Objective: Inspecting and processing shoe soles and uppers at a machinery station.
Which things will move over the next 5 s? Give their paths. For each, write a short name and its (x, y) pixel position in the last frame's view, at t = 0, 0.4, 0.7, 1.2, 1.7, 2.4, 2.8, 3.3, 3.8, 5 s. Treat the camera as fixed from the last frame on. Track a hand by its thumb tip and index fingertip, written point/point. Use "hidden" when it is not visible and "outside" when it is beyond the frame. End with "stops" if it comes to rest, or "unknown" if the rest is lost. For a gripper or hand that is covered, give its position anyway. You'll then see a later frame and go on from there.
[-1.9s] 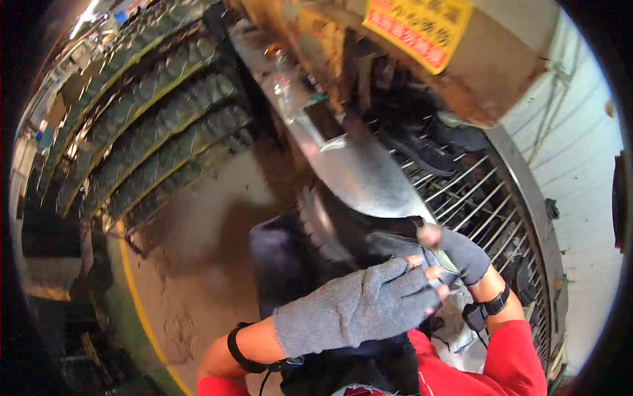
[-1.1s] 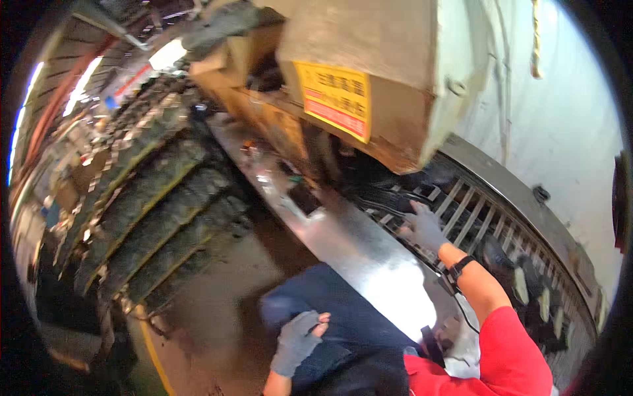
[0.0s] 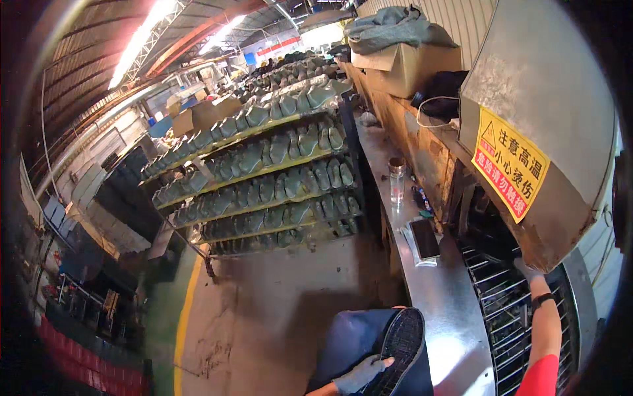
black rubber sole: (399, 348) (392, 352) (394, 354) (387, 358) (374, 367) (364, 323) (366, 333) (365, 334) (366, 337) (405, 331)
black leather shoe upper on a last: (502, 249) (525, 304) (525, 315) (499, 343) (397, 365) (399, 354) (387, 363) (388, 369) (387, 378) (386, 378)
left hand: (389, 359)/(392, 365) (388, 357)/(389, 360) (387, 358)/(389, 358) (374, 340)/(374, 323) (365, 321)/(399, 297) (344, 287)/(379, 279) (347, 295)/(385, 290) (357, 360)/(380, 295) (376, 376)/(377, 324) (381, 364)/(395, 316)
right hand: (507, 260)/(518, 240) (530, 321)/(520, 310) (536, 329)/(549, 310) (515, 356)/(508, 353) (422, 364)/(399, 360) (430, 340)/(397, 345) (417, 349)/(387, 352) (421, 353)/(390, 359) (415, 364)/(388, 366) (428, 338)/(442, 295)

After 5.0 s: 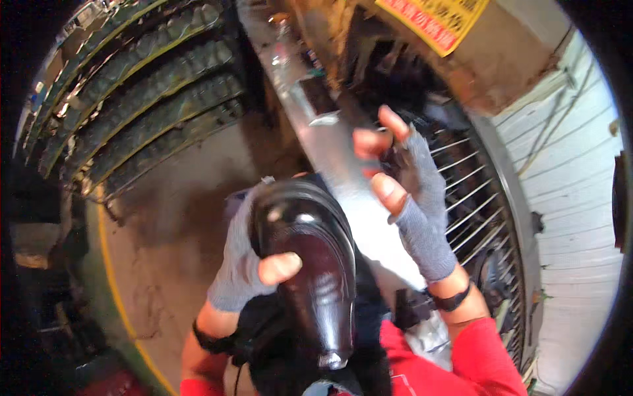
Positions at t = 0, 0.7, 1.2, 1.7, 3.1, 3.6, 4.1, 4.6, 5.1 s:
black rubber sole: (316, 203) (295, 245) (300, 199) (292, 246) (290, 215) (284, 270) (385, 233) (477, 254) (477, 254)
black leather shoe upper on a last: (315, 277) (318, 249) (327, 229) (283, 257) (273, 178) (290, 217) (432, 237) (494, 274) (494, 274)
black rubber sole: (391, 122) (391, 122) (391, 122) (391, 122) (391, 122) (391, 122) (391, 122) (391, 122) (417, 148)
left hand: (297, 261)/(296, 183) (324, 236)/(248, 176) (343, 271)/(311, 184) (264, 254)/(260, 220) (288, 222)/(273, 193) (291, 301)/(263, 199) (331, 240)/(344, 213) (289, 248)/(288, 243) (298, 255)/(299, 245)
right hand: (356, 204)/(359, 143) (385, 289)/(360, 235) (379, 305)/(370, 220) (306, 200)/(302, 184) (298, 214)/(298, 183) (309, 279)/(296, 205) (441, 244)/(433, 242) (439, 236)/(456, 216) (422, 172)/(427, 163)

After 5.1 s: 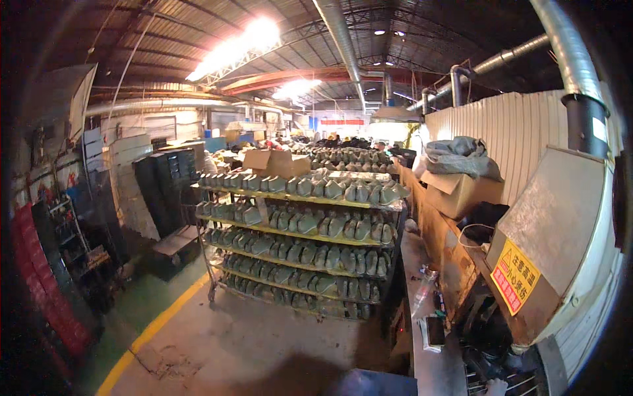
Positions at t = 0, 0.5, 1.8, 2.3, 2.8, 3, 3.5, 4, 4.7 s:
black rubber sole: (482, 368) (441, 391) outside outside outside outside (385, 378) (392, 375) (381, 381)
black leather shoe upper on a last: hidden hidden (507, 394) outside outside outside outside outside outside
left hand: outside outside/(438, 387) outside (412, 382)/(406, 363) (395, 380)/(394, 369) (395, 372)/(402, 367) (388, 348)/(407, 348) (392, 353)/(414, 356) (344, 395)/(355, 360)
right hand: (481, 390)/(488, 383) (479, 367)/(459, 373) outside outside outside outside outside outside outside

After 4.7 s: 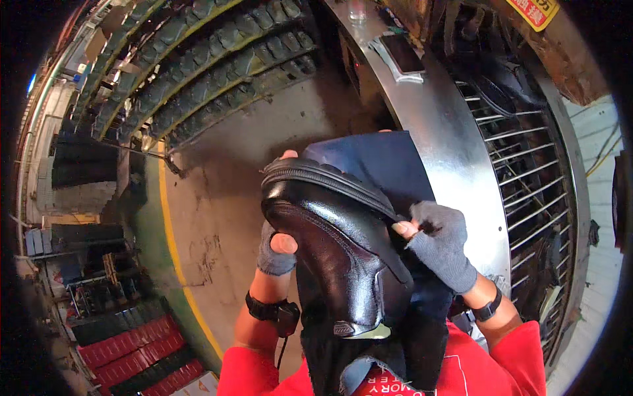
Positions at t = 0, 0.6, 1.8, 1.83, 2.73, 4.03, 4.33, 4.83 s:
black rubber sole: (336, 183) (404, 164) (401, 188) (397, 191) (378, 208) (374, 200) (417, 283) (528, 233)
black leather shoe upper on a last: (341, 252) (387, 239) (451, 217) (445, 211) (381, 217) (366, 164) (435, 223) (542, 232)
left hand: (279, 250)/(289, 151) (367, 223)/(375, 153) (422, 239)/(376, 174) (425, 243)/(370, 174) (374, 185)/(354, 144) (374, 225)/(357, 157) (416, 259)/(454, 191) (384, 214)/(380, 207)
right hand: (391, 228)/(407, 228) (439, 195)/(442, 133) (487, 232)/(458, 210) (480, 241)/(453, 206) (384, 162)/(381, 146) (386, 194)/(372, 148) (472, 175)/(434, 183) (546, 249)/(551, 250)

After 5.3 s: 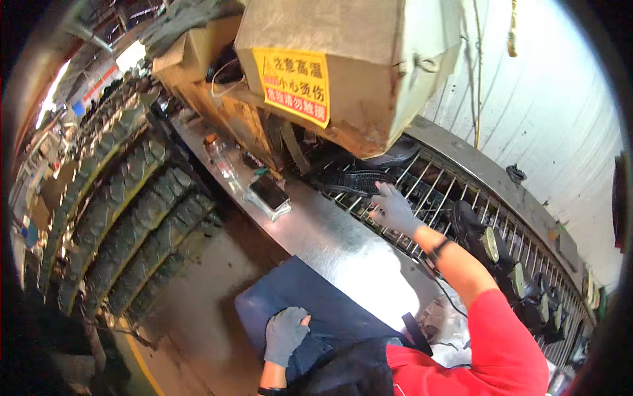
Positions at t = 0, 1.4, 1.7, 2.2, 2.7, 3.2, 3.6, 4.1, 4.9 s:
black rubber sole: (356, 182) (313, 312) (301, 318) (314, 312) (317, 308) (321, 304) (304, 324) (310, 311) (278, 287)
black leather shoe upper on a last: (391, 155) hidden (365, 165) (401, 179) (409, 180) (414, 228) (290, 322) (341, 283) (310, 309)
black rubber sole: hidden (335, 169) (349, 204) stops
left hand: (309, 318)/(304, 317) (312, 318)/(315, 312) (306, 319)/(310, 313) (311, 316)/(314, 309) (310, 314)/(312, 307) (291, 300)/(279, 282) (247, 301)/(249, 261) (278, 267)/(271, 255) (219, 270)/(246, 245)
right hand: (378, 219)/(379, 205) (362, 198)/(365, 192) (361, 171)/(358, 151) (406, 182)/(397, 164) (416, 199)/(422, 189) (438, 238)/(431, 239) (349, 303)/(339, 294) (354, 258)/(336, 275) (326, 283)/(304, 302)

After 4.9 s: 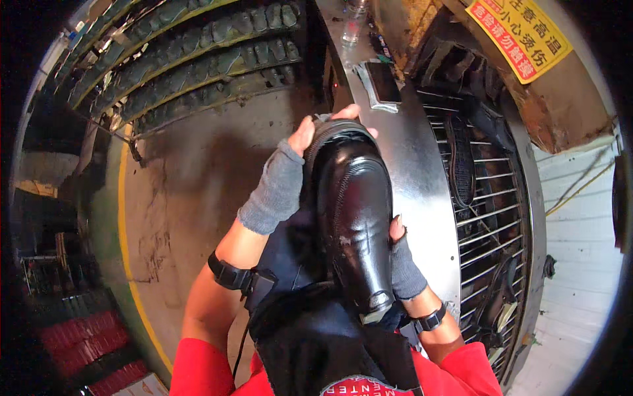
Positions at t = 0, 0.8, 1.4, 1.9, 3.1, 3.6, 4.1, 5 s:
black rubber sole: (318, 173) (324, 152) (317, 191) (410, 188) (345, 206) (331, 225) (333, 227) (342, 190)
black leather shoe upper on a last: (356, 223) (323, 235) (304, 262) (395, 271) (395, 227) (345, 229) (336, 236) (338, 165)
left hand: (303, 108)/(348, 104) (299, 244)/(286, 120) (239, 231)/(288, 155) (404, 256)/(410, 175) (381, 260)/(326, 186) (317, 268)/(347, 256) (334, 206)/(322, 157) (337, 200)/(326, 167)
right hand: (402, 208)/(352, 209) (361, 218)/(335, 237) (362, 254)/(350, 208) (400, 232)/(392, 165) (438, 264)/(406, 223) (365, 191)/(359, 160) (349, 185)/(344, 170) (351, 203)/(355, 177)

